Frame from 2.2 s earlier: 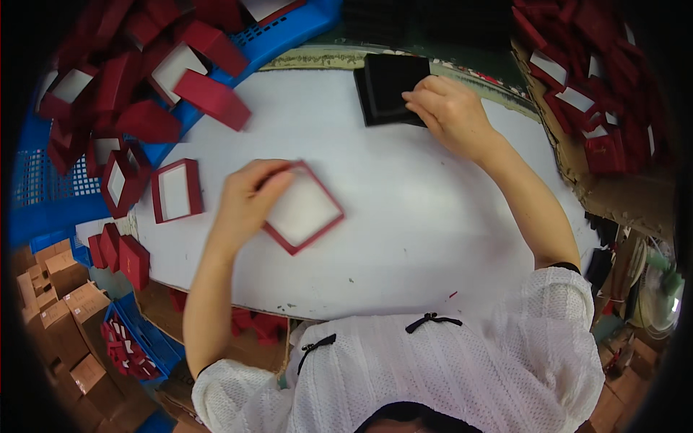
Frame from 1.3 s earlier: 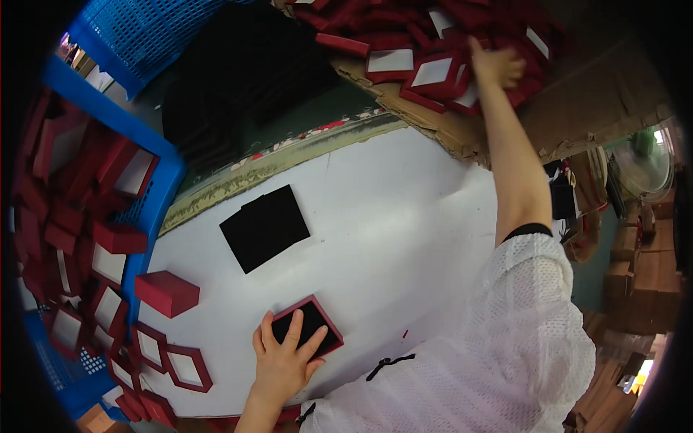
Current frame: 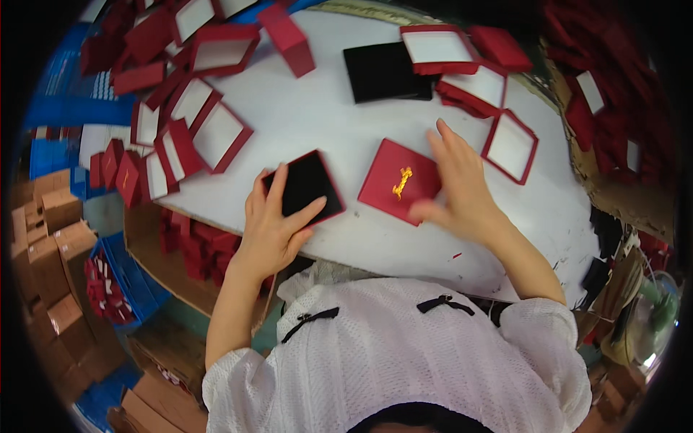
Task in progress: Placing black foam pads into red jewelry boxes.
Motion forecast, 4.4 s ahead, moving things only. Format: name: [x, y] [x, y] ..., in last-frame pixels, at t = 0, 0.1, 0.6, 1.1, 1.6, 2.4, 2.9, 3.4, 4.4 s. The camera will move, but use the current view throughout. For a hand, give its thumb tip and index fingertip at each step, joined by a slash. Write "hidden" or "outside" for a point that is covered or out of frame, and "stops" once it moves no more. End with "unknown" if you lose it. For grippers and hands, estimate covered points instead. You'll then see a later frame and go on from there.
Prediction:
red box base: [304, 189] [309, 189] [327, 204] hidden hidden hidden hidden hidden hidden
red box base: [179, 149] [179, 149] [179, 149] [174, 149] [321, 191] [317, 200] hidden hidden hidden
red box base: [220, 136] [220, 136] [220, 136] [220, 136] [220, 136] [220, 136] [220, 136] [296, 167] [286, 179]
black foam pad: [384, 70] [384, 70] [384, 70] [389, 60] [341, 184] hidden hidden hidden hidden
black foam pad: [404, 83] [404, 83] [404, 83] [404, 83] [404, 83] [404, 83] [406, 84] [329, 143] hidden
red lid with gold lettering: [400, 181] [398, 163] [332, 196] hidden hidden hidden hidden hidden hidden
red lid with gold lettering: [439, 49] [439, 49] [439, 49] [439, 49] [439, 49] [322, 195] [204, 214] hidden hidden
left hand: [309, 230]/[320, 203] [313, 229]/[321, 194] [331, 230]/[328, 165] [203, 163]/[185, 155] [344, 235]/[318, 181] [320, 226]/[297, 160] [239, 216]/[195, 161] [301, 200]/[269, 150] [295, 211]/[261, 168]
right hand: [415, 191]/[426, 141] [400, 205]/[404, 136] [351, 233]/[324, 186] [399, 75]/[390, 56] [354, 223]/[339, 214] [321, 166]/[325, 151] [418, 105]/[402, 81] [369, 149]/[356, 138] [482, 161]/[499, 140]

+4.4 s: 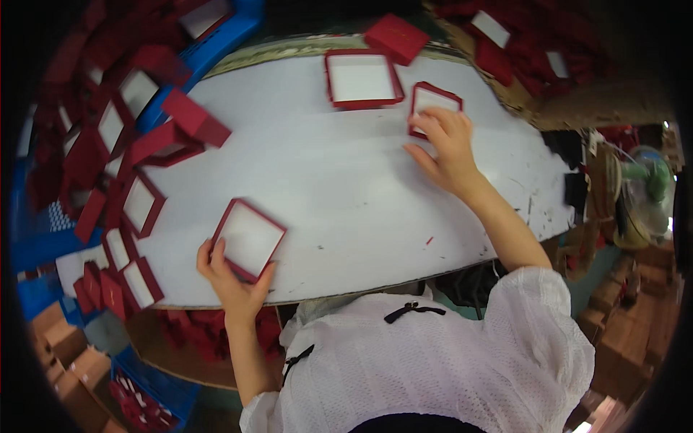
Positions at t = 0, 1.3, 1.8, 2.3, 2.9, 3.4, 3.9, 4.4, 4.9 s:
red box base: [248, 239] [261, 211] [264, 229] [255, 249] hidden hidden hidden hidden hidden
red box base: [141, 284] [141, 284] [141, 284] [141, 284] [179, 266] [255, 205] [227, 253] [272, 230] hidden
black foam pad: hidden [262, 215] [266, 232] hidden hidden hidden hidden hidden hidden
black foam pad: hidden hidden hidden hidden hidden [277, 186] [225, 253] hidden hidden
red lid with gold lettering: [362, 77] [362, 77] [282, 178] [259, 239] hidden hidden hidden hidden hidden
red lid with gold lettering: hidden hidden [362, 76] [362, 76] [362, 76] [362, 76] [262, 126] [278, 224] [157, 292]
left hand: [269, 264]/[221, 240] [295, 244]/[252, 198] [290, 257]/[227, 210] [278, 278]/[235, 224] [206, 286]/[169, 265] [286, 236]/[223, 185] [244, 290]/[243, 258] [287, 252]/[253, 198] [192, 208]/[161, 165]
right hand: [417, 144]/[423, 118] [313, 204]/[295, 183] [276, 157]/[272, 152] [288, 179]/[265, 157] [303, 2]/outside [316, 187]/[296, 184] [273, 164]/[267, 151] [265, 206]/[251, 190] [312, 34]/[298, 3]

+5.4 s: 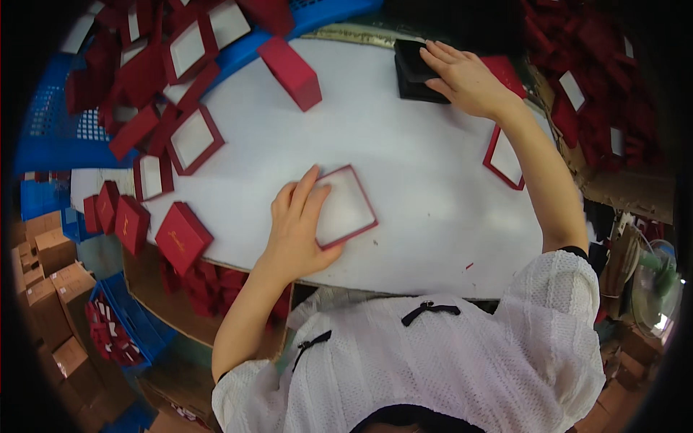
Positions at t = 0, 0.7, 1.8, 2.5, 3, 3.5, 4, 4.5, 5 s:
red box base: [194, 139] [194, 139] [190, 143] [332, 209] [359, 244] [334, 239] hidden hidden hidden
red box base: [153, 175] [153, 175] [153, 175] [153, 175] [153, 175] [153, 175] [151, 171] [352, 211] [360, 214]
black foam pad: [422, 63] [350, 199] hidden hidden hidden hidden hidden hidden hidden
black foam pad: [421, 75] [431, 110] [425, 102] [328, 204] [358, 245] hidden hidden hidden hidden
black foam pad: [421, 86] [431, 152] [431, 152] [431, 152] [431, 152] [431, 152] [429, 150] [369, 210] [372, 212]
red lid with gold lettering: [505, 156] [505, 156] [505, 156] [505, 156] [366, 199] [337, 227] hidden hidden hidden
left hand: [334, 237]/[324, 181] [349, 240]/[366, 216] [199, 174]/[182, 150] [338, 255]/[347, 217] [350, 260]/[324, 193] [327, 259]/[323, 203] [172, 177]/[139, 172] [356, 257]/[360, 211] [350, 246]/[345, 192]
right hand: [427, 84]/[423, 54] [482, 96]/[511, 70] [441, 119]/[441, 105] [432, 214]/[440, 187] [370, 163]/[370, 162] [344, 221]/[332, 182] [435, 173]/[432, 152] [403, 213]/[408, 202] [492, 138]/[516, 112]

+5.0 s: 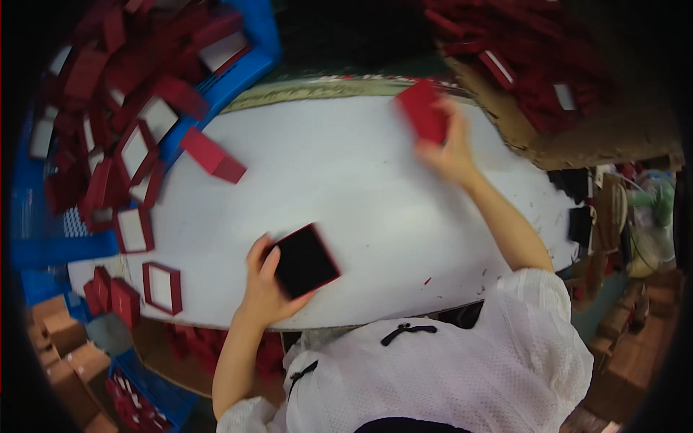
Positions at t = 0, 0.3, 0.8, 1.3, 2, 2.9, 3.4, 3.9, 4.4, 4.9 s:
red box base: [303, 261] [330, 261] hidden hidden hidden hidden hidden hidden hidden hidden
red box base: [162, 288] [162, 288] [162, 288] [156, 278] [310, 229] [336, 251] hidden hidden hidden hidden
red box base: [213, 156] [213, 156] [213, 156] [213, 156] [213, 156] [213, 156] [213, 156] [310, 245] [313, 244] [350, 249]
black foam pad: hidden hidden hidden [312, 86] [322, 218] hidden hidden hidden hidden hidden
black foam pad: hidden hidden hidden [312, 93] [331, 135] [331, 135] [330, 136] [319, 236] [312, 243] hidden
black foam pad: hidden hidden hidden [306, 100] [330, 151] stops
red lid with gold lettering: [423, 110] [338, 249] [245, 342] hidden hidden hidden hidden hidden hidden hidden
red lid with gold lettering: hidden hidden hidden hidden hidden [343, 246] [180, 282] [155, 290] stops
red lid with gold lettering: hidden hidden hidden hidden hidden hidden hidden hidden [464, 53] [353, 244]
left hand: [309, 289]/[284, 246] [335, 282]/[325, 224] [269, 355]/[215, 340] [193, 300]/[161, 280] [339, 268]/[288, 203] [338, 276]/[325, 213] [248, 243]/[202, 191] [326, 277]/[298, 249] [315, 281]/[329, 251] [349, 272]/[342, 217]
right hand: [421, 147]/[439, 111] [364, 287]/[327, 258] [309, 64]/[291, 29] [334, 89]/[301, 60] [346, 248]/[329, 242] [335, 220]/[329, 211] [347, 156]/[334, 137] [348, 270]/[347, 263] [478, 68]/[471, 56] [357, 222]/[351, 205]

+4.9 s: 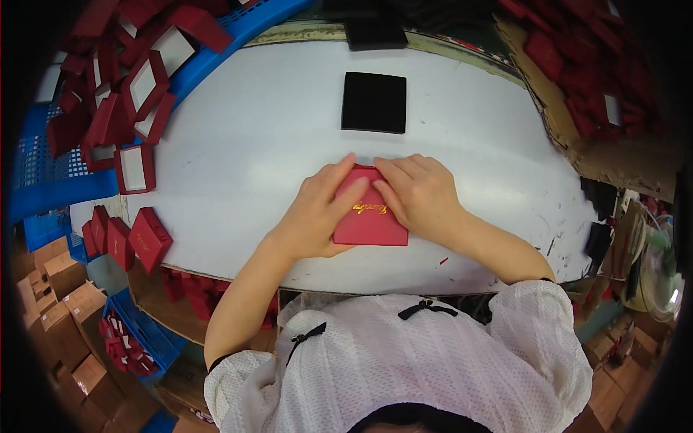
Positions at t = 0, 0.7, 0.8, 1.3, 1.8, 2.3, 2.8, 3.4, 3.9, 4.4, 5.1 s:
red box base: [135, 169] [127, 176] [136, 173] [311, 183] [328, 180] [362, 184] hidden hidden hidden hidden hidden
red box base: hidden hidden hidden [179, 133] [179, 133] [179, 133] [181, 136] [364, 164] [346, 157] [389, 174] [348, 181]
black foam pad: [374, 103] [357, 103] [385, 86] [313, 176] [328, 168] hidden hidden hidden hidden hidden hidden
black foam pad: hidden hidden hidden hidden hidden hidden [359, 79] [359, 165] [338, 166] hidden hidden
red lid with gold lettering: [370, 207] [173, 254] stops
red lid with gold lettering: hidden hidden hidden hidden [484, 47] [364, 179] [210, 226] stops
red lid with gold lettering: hidden hidden hidden hidden hidden hidden hidden [548, 48] [525, 41] [398, 163] [353, 172]
left hand: [361, 236]/[364, 175] [148, 177]/[109, 177] [161, 181]/[122, 173] [316, 232]/[323, 197] [330, 217]/[314, 160] [348, 218]/[347, 152] [198, 173]/[179, 153] [354, 217]/[366, 177] [342, 206]/[343, 158] [359, 197]/[381, 132] [334, 218]/[332, 153]
right hand: [379, 183]/[376, 163] [388, 128]/[380, 103] [408, 124]/[402, 103] [427, 99]/[427, 87] [507, 61]/[506, 53] [367, 136]/[359, 121] [387, 93]/[381, 88] [412, 157]/[406, 141] [501, 67]/[530, 53] [404, 209]/[384, 157] [391, 188]/[370, 121]

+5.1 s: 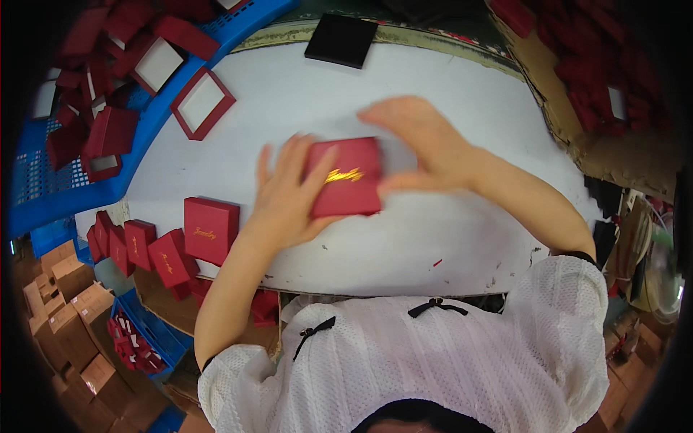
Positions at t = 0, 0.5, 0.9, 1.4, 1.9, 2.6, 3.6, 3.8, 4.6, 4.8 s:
red box base: [202, 103] [204, 99] [347, 149] [300, 165] [386, 152] hidden hidden hidden hidden hidden
red box base: [186, 37] [186, 37] [186, 37] [186, 37] [186, 37] [186, 37] [184, 37] [196, 20] [326, 162] [341, 174]
black foam pad: [340, 40] [331, 40] [347, 149] [300, 167] hidden hidden hidden hidden hidden hidden
black foam pad: hidden hidden hidden hidden hidden hidden [378, 76] [381, 74] [332, 161] [341, 175]
red lid with gold lettering: [343, 176] [163, 210] [163, 210] [163, 210] [163, 210] [163, 210] hidden hidden hidden hidden
red lid with gold lettering: hidden [519, 12] [519, 12] [522, 19] [392, 139] [170, 181] stops
left hand: [331, 218]/[327, 154] [225, 131]/[188, 85] [346, 195]/[348, 135] [305, 205]/[308, 159] [370, 184]/[387, 112] [257, 143]/[235, 76] [207, 50]/[170, 38] [224, 42]/[190, 22] [335, 201]/[302, 151] [345, 215]/[347, 168]
right hand: [386, 190]/[363, 122] [348, 63]/[348, 46] [390, 159]/[379, 144] [517, 31]/[545, 28] [402, 195]/[386, 139] [415, 12]/outside [414, 124]/[371, 78] [408, 102]/[372, 71] [355, 208]/[354, 201] [375, 210]/[364, 200]

